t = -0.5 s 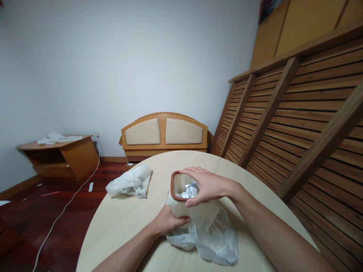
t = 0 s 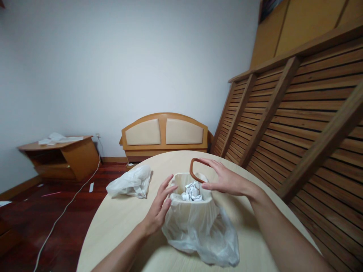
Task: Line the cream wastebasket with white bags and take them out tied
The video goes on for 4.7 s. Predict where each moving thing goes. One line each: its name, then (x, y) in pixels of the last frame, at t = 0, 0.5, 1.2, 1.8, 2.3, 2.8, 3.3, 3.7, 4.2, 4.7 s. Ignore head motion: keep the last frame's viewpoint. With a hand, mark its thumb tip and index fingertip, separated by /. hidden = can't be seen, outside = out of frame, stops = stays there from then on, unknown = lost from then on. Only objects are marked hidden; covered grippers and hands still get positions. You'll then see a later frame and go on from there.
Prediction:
white plastic bag: (202, 234) (205, 235) (199, 239) (202, 238) (207, 240) (210, 242) (211, 242) (207, 241) (206, 240) (204, 242)
brown rim ring: (204, 172) (228, 196) (233, 199) stops
left hand: (169, 199)/(176, 186) (185, 211)/(188, 205) (182, 208)/(184, 203) (184, 206)/(187, 204) (188, 205)/(192, 204) (190, 206)/(193, 205) (194, 207)/(197, 205) (183, 204)/(186, 204) (177, 202)/(181, 200) (190, 207)/(193, 205)
right hand: (201, 186)/(197, 159) (220, 198)/(220, 183) (196, 206)/(192, 205) (199, 207)/(196, 203) (202, 210)/(202, 208) (200, 214)/(202, 211) (204, 212)/(202, 209) (206, 210)/(202, 209) (201, 211)/(197, 208) (197, 210)/(195, 209)

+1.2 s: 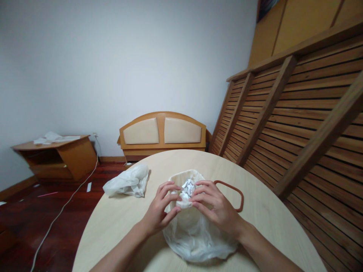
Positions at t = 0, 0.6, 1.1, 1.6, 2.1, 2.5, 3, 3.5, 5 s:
white plastic bag: (196, 236) (199, 236) (203, 238) (206, 239) (208, 240) (204, 238) (202, 238) (200, 240) (188, 241)
left hand: (179, 206)/(181, 201) (180, 204)/(184, 202) (184, 203)/(188, 202) (187, 205)/(190, 204) (191, 205)/(193, 203) (180, 202)/(182, 202) (174, 201)/(178, 198) (187, 205)/(189, 203) (188, 207)/(191, 207)
right hand: (193, 204)/(189, 203) (196, 205)/(193, 201) (199, 208)/(198, 206) (197, 212)/(199, 209) (200, 210)/(199, 207) (203, 208)/(199, 207) (198, 209)/(194, 206) (193, 208)/(191, 207) (206, 201)/(197, 197)

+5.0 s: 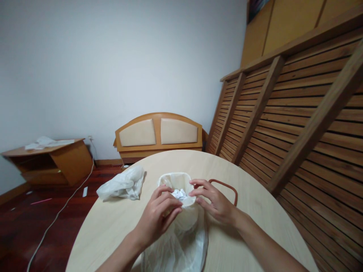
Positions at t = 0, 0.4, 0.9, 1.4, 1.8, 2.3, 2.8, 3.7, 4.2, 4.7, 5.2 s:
white plastic bag: (178, 240) (178, 242) (183, 240) (184, 242) (183, 239) (171, 239) stops
brown rim ring: (222, 194) (222, 194) (222, 194) (222, 194) (219, 193) (206, 172) (217, 182) (214, 199) (214, 199) (215, 194) (216, 191)
left hand: (178, 207)/(181, 207) (180, 213)/(184, 201) (185, 217)/(186, 206) (185, 213)/(189, 206) (182, 211)/(182, 212) (158, 191)/(165, 180) (183, 178)/(184, 177) (177, 176)/(176, 177) (177, 178)/(177, 178) (185, 179)/(188, 176) (175, 163)/(176, 163)
right hand: (197, 200)/(189, 196) (196, 205)/(188, 195) (202, 191)/(190, 185) (203, 190)/(191, 183) (216, 205)/(217, 181) (203, 184)/(204, 162) (210, 190)/(215, 173) (182, 177)/(181, 179) (181, 178)/(181, 179) (210, 199)/(213, 180) (213, 200)/(220, 179)

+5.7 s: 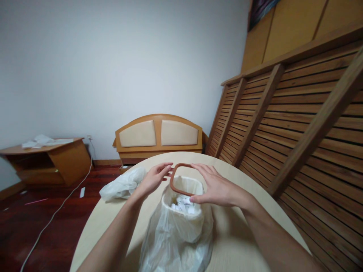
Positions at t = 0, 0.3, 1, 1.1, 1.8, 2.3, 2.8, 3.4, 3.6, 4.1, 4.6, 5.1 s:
brown rim ring: (188, 181) (181, 186) (171, 174) (171, 170) (184, 194) (186, 195) (187, 195) (187, 195) (188, 195) (188, 194) (188, 194) (184, 172)
left hand: (173, 166)/(174, 165) (175, 173)/(174, 172) (160, 167)/(159, 174) (161, 169)/(161, 177) (168, 179)/(165, 190) (171, 179)/(170, 187) (171, 179)/(168, 189) (189, 194)/(188, 173) (198, 218)/(194, 174) (192, 218)/(195, 181) (190, 218)/(195, 182) (191, 188)/(183, 156)
right hand: (190, 200)/(189, 165) (185, 210)/(181, 171) (184, 178)/(185, 179) (190, 179)/(189, 179) (194, 199)/(189, 169) (196, 218)/(187, 173) (196, 217)/(185, 172) (199, 218)/(183, 172) (200, 219)/(181, 174) (206, 217)/(186, 174) (207, 215)/(187, 175) (193, 179)/(185, 160)

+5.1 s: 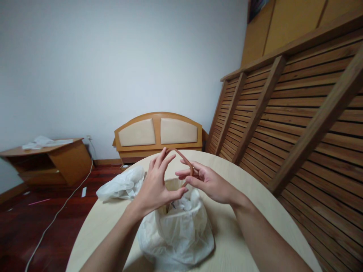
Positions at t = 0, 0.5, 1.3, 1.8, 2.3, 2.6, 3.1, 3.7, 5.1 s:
cream wastebasket: (181, 214) (181, 214) (181, 214) (181, 214) (181, 214) (181, 214) (181, 214) (179, 215) (147, 160)
white plastic bag: (176, 239) (176, 239) (176, 239) (176, 239) (176, 239) (176, 239) (176, 239) (176, 243) (154, 164)
brown rim ring: (177, 171) (191, 195) (179, 187) (178, 196) (179, 195) (179, 195) (179, 195) (180, 197) (141, 151)
left hand: (185, 188)/(177, 155) (170, 166)/(173, 165) (161, 175)/(162, 171) (162, 187)/(161, 184) (160, 190)/(160, 186) (160, 189)/(160, 184) (160, 188)/(160, 186) (166, 191)/(166, 185) (147, 156)/(147, 156)
right hand: (185, 179)/(179, 159) (195, 158)/(185, 164) (185, 221)/(177, 168) (190, 230)/(175, 169) (190, 226)/(178, 171) (186, 220)/(180, 171) (189, 225)/(180, 171) (185, 223)/(174, 177) (209, 189)/(207, 184)

